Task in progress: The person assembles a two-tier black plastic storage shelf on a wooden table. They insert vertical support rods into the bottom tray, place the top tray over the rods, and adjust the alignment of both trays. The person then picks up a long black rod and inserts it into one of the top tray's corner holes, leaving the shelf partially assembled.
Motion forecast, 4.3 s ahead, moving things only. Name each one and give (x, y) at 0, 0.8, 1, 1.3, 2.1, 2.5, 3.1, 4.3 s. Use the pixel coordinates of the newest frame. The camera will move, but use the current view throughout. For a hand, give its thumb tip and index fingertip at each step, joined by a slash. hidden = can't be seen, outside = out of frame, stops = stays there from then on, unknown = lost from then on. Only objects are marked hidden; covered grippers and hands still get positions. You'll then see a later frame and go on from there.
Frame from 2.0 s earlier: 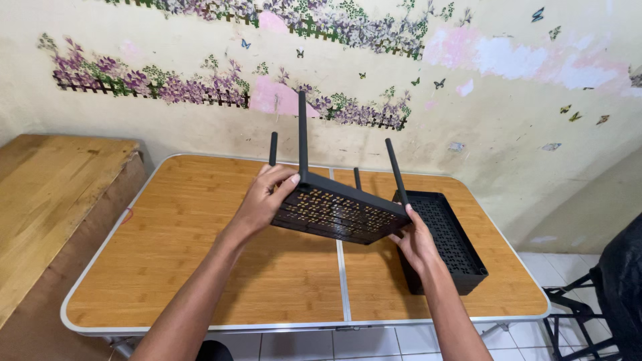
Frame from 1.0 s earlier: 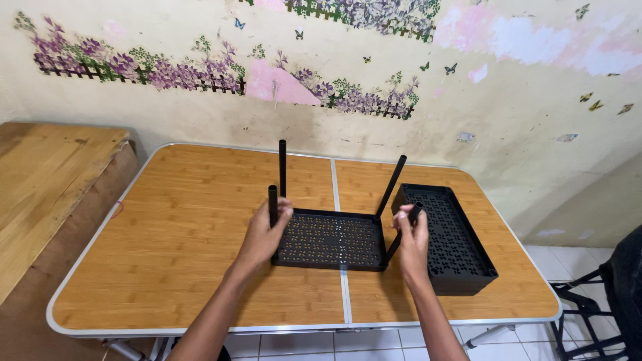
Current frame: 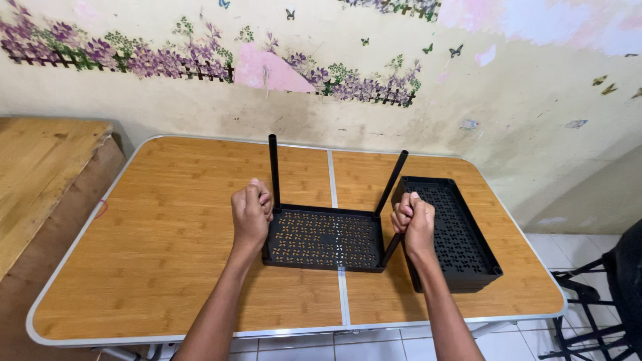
black perforated tray with four rods: (325, 239) (332, 245) (329, 253) (327, 254) (330, 254) (333, 267) (332, 260) (328, 251)
right hand: (415, 192)/(411, 215) (424, 192)/(413, 218) (423, 195)/(418, 222) (419, 196)/(422, 224) (403, 161)/(403, 181) (415, 174)/(419, 201) (406, 172)/(407, 166) (416, 196)/(418, 224)

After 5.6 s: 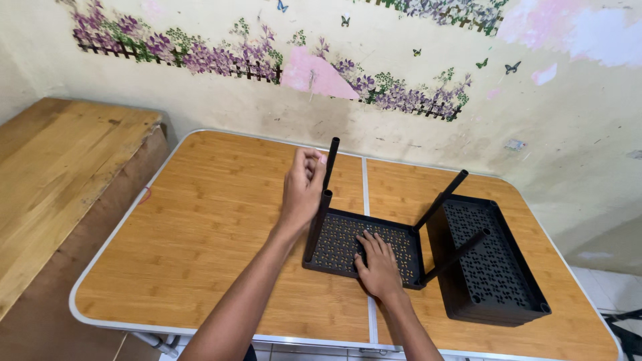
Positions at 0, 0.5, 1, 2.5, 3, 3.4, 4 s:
black perforated tray with four rods: (362, 248) (363, 242) (365, 235) (371, 254) (376, 251) (376, 251) (381, 258)
left hand: (324, 159)/(323, 160) (337, 136)/(340, 161) (321, 134)/(323, 162) (383, 266)/(388, 248) (383, 282)/(381, 266) (383, 281)/(376, 265) (451, 320)/(468, 303)
right hand: (356, 255)/(360, 236) (358, 257)/(361, 236) (364, 258)/(360, 235) (380, 269)/(383, 252) (397, 286)/(393, 272) (406, 296)/(405, 278) (493, 300)/(501, 287)

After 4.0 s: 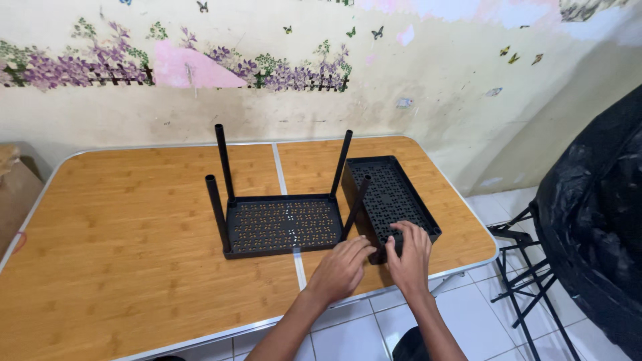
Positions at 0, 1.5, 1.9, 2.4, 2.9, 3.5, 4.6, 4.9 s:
black perforated tray: (391, 198) (422, 159) (405, 142) (358, 135) (338, 131) (310, 112) (289, 120) (290, 124)
left hand: (361, 267)/(371, 248) (402, 176)/(427, 161) (373, 142)/(356, 85) (296, 127)/(237, 61) (317, 148)/(194, 75) (202, 98)/(197, 74) (188, 117)/(194, 104) (194, 129)/(194, 114)
right hand: (390, 239)/(394, 226) (464, 209)/(479, 211) (474, 167)/(511, 140) (452, 142)/(449, 122) (420, 149)/(435, 121) (399, 133)/(397, 114) (371, 129)/(374, 107) (374, 131)/(373, 111)

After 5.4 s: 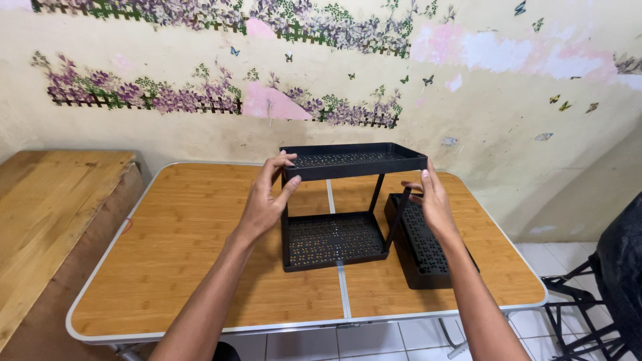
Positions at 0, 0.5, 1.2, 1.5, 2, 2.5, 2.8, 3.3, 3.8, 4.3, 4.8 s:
black perforated tray: (351, 160) (346, 167) (345, 167) (345, 166) (341, 166) (341, 168) (345, 167) (343, 172) (345, 170) (343, 167) (331, 168)
left hand: (297, 178)/(292, 167) (300, 198)/(292, 188) (300, 207)/(290, 176) (290, 214)/(272, 185) (291, 211)/(272, 181) (276, 190)/(271, 170) (296, 125)/(298, 118) (311, 160)/(303, 164) (295, 169)/(304, 161) (285, 172)/(295, 159) (290, 166)/(298, 162)
right hand: (425, 171)/(429, 157) (414, 186)/(411, 175) (330, 205)/(318, 186) (330, 200)/(317, 186) (326, 200)/(315, 189) (330, 201)/(314, 187) (331, 203)/(316, 190) (348, 204)/(338, 186) (400, 187)/(405, 176) (396, 184)/(413, 178) (292, 225)/(292, 216)

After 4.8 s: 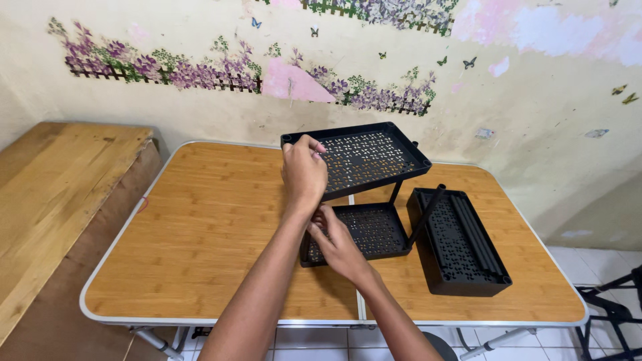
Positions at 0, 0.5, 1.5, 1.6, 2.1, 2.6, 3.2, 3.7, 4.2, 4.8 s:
black perforated tray: (356, 160) (359, 160) (359, 158) (359, 156) (357, 157) (355, 159) (357, 161) (358, 163) (359, 158) (371, 161)
left hand: (311, 156)/(320, 152) (325, 133)/(322, 132) (348, 142)/(321, 129) (344, 147)/(320, 131) (333, 153)/(323, 149) (327, 152)/(325, 149) (325, 152)/(310, 136) (308, 162)/(280, 129) (292, 163)/(272, 136) (295, 154)/(288, 135)
right hand: (311, 221)/(310, 211) (309, 215)/(305, 213) (308, 218)/(304, 208) (310, 221)/(309, 208) (431, 162)/(432, 151) (428, 174)/(428, 154) (432, 184)/(426, 169) (429, 190)/(428, 158) (433, 178)/(441, 140) (445, 184)/(454, 165)

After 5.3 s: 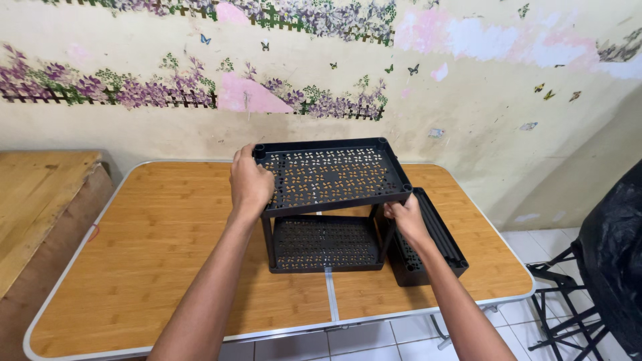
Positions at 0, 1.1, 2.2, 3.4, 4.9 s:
left hand: (257, 167)/(252, 143) (260, 166)/(253, 138) (261, 152)/(287, 162) (256, 147)/(278, 154) (277, 127)/(267, 130)
right hand: (388, 198)/(387, 203) (405, 185)/(412, 169) (408, 178)/(401, 166) (413, 180)/(405, 168) (418, 182)/(404, 171)

